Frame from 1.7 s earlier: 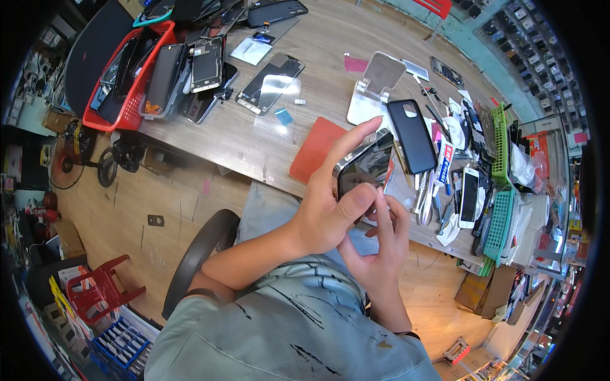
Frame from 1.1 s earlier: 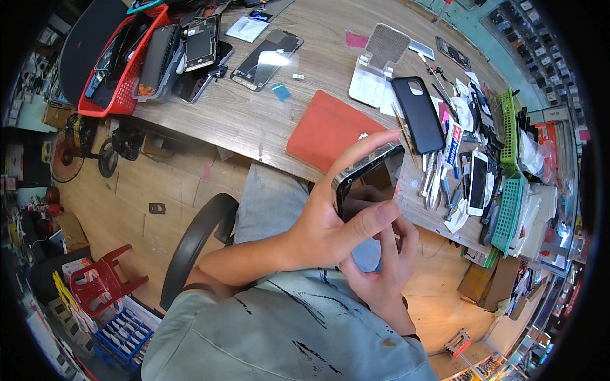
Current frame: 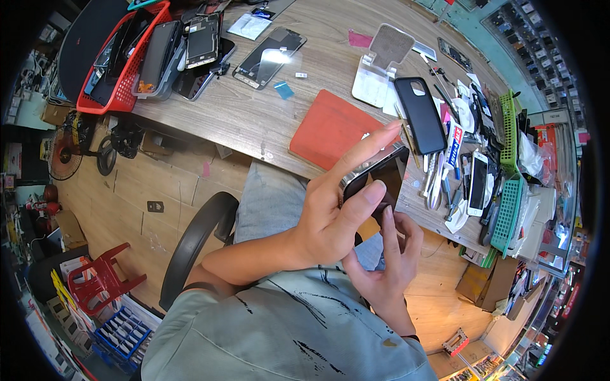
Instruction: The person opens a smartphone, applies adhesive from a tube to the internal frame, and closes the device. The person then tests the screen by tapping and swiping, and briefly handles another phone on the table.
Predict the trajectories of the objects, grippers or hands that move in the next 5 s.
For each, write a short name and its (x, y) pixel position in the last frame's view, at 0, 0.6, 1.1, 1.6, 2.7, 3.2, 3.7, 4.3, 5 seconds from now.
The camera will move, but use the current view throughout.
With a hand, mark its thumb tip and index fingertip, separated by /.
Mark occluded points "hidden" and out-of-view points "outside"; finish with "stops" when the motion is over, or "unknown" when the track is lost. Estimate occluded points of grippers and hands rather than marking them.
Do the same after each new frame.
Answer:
black-screen smartphone with silver frame: (375, 192) (374, 193) (374, 194) (372, 193) (371, 192) (370, 190) (377, 191) (374, 193) (335, 219)
left hand: (375, 187)/(376, 125) (373, 196)/(386, 131) (371, 184)/(384, 135) (373, 181)/(382, 133) (381, 191)/(381, 127) unknown
right hand: (349, 244)/(384, 207) (350, 244)/(383, 208) (348, 243)/(382, 207) (346, 243)/(380, 207) (346, 242)/(382, 209) (348, 245)/(384, 209) (349, 244)/(385, 208) (349, 242)/(390, 211) (321, 309)/(355, 293)

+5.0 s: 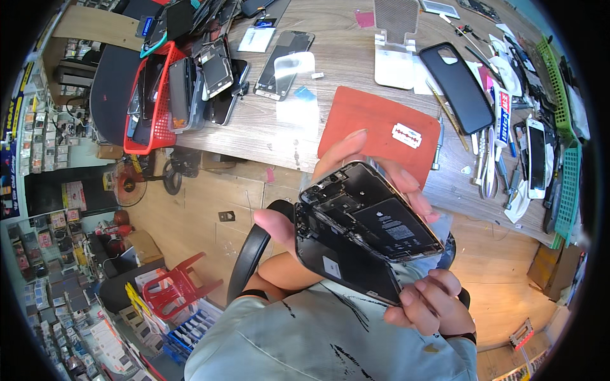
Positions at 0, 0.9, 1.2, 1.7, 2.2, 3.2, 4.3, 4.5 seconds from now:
black-screen smartphone with silver frame: (365, 229) (351, 241) (353, 242) (355, 245) (363, 239) (414, 221) (414, 206) (415, 203)
left hand: (252, 212)/(333, 117) (234, 235)/(345, 128) (236, 234)/(347, 132) (236, 237)/(346, 138) (288, 284)/(363, 136) (400, 237)/(419, 158) (388, 202)/(412, 135) (390, 200)/(407, 130)
right hand: (363, 316)/(396, 301) (357, 325)/(386, 313) (358, 325)/(385, 315) (361, 324)/(388, 315) (380, 293)/(397, 305) (399, 256)/(452, 234) (399, 251)/(444, 215) (399, 251)/(444, 213)

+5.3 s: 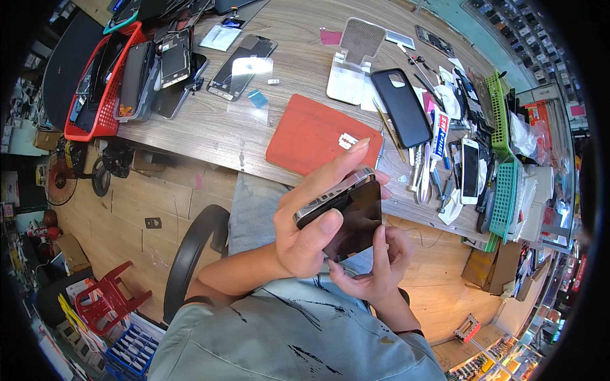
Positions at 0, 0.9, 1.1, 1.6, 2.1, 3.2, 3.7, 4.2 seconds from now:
black-screen smartphone with silver frame: (345, 214) (348, 216) (354, 210) (357, 206) (360, 205) (354, 203) (333, 199) (314, 211)
left hand: (332, 215)/(347, 132) (336, 220)/(361, 151) (339, 213)/(356, 149) (346, 209)/(363, 145) (345, 202)/(364, 150) (356, 203)/(364, 150) (329, 172)/(347, 140) (326, 209)/(331, 187)
right hand: (332, 259)/(375, 226) (335, 257)/(376, 221) (338, 254)/(376, 218) (339, 254)/(378, 215) (337, 254)/(378, 215) (333, 250)/(376, 209) (368, 228)/(367, 207) (345, 239)/(352, 221)

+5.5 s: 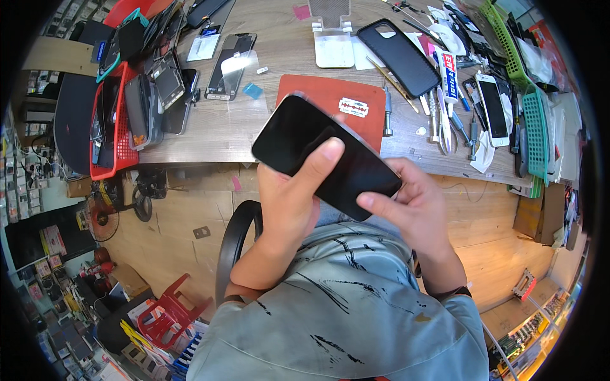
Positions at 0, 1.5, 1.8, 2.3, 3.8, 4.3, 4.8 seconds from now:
black-screen smartphone with silver frame: (326, 156) (329, 143) (327, 137) (327, 137) (312, 166) (332, 201) (339, 222)
left hand: (333, 142)/(329, 125) (309, 112)/(332, 88) (301, 106)/(349, 96) (301, 104)/(353, 93) (310, 167)/(293, 90) (330, 199)/(363, 175) (333, 239)/(368, 216)
right hand: (362, 198)/(364, 163) (376, 165)/(348, 153) (381, 161)/(344, 153) (381, 163)/(342, 158) (344, 224)/(338, 176) (363, 176)/(368, 113) (330, 219)/(321, 162)

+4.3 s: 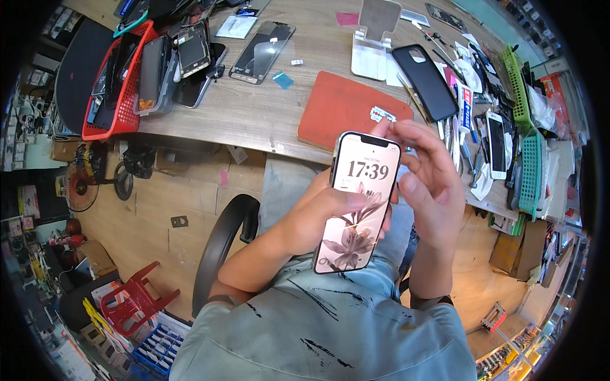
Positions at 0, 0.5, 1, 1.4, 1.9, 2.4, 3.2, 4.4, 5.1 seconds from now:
black-screen smartphone with silver frame: (357, 202) (359, 224) (360, 227) (362, 226) (312, 180) (316, 170) (321, 157) (338, 115) (333, 116)
left hand: (359, 199)/(388, 182) (349, 241)/(382, 224) (356, 237)/(382, 216) (351, 242)/(379, 230) (315, 181)/(324, 124) (311, 187)/(335, 107) (315, 157)/(344, 99) (329, 169)/(308, 119) (270, 176)/(263, 152)
right hand: (393, 181)/(403, 124) (354, 219)/(357, 160) (363, 194)/(358, 170) (364, 182)/(354, 166) (374, 222)/(372, 199) (370, 191)/(351, 180) (374, 190)/(352, 162) (365, 153)/(364, 138) (481, 132)/(502, 127)

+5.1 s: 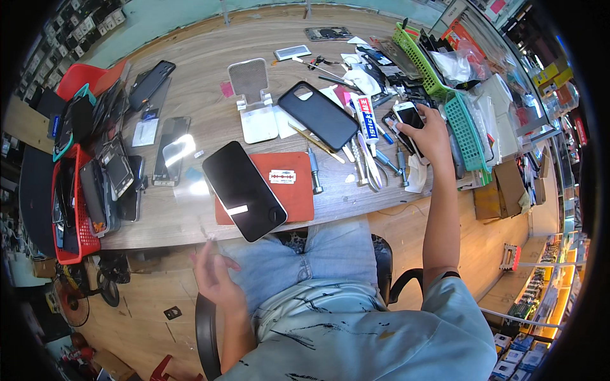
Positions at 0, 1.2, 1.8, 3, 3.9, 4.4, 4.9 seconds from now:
left hand: (219, 257)/(205, 238) (251, 239)/(240, 229) (247, 234)/(236, 228) (241, 230)/(234, 220) (239, 231)/(227, 216) (256, 222)/(233, 203) (251, 218)/(235, 200)
right hand: (398, 125)/(419, 107) (409, 136)/(428, 112) (404, 151)/(425, 129) (401, 152)/(422, 127) (395, 151)/(414, 127) (407, 146)/(420, 124) (407, 148)/(421, 124)

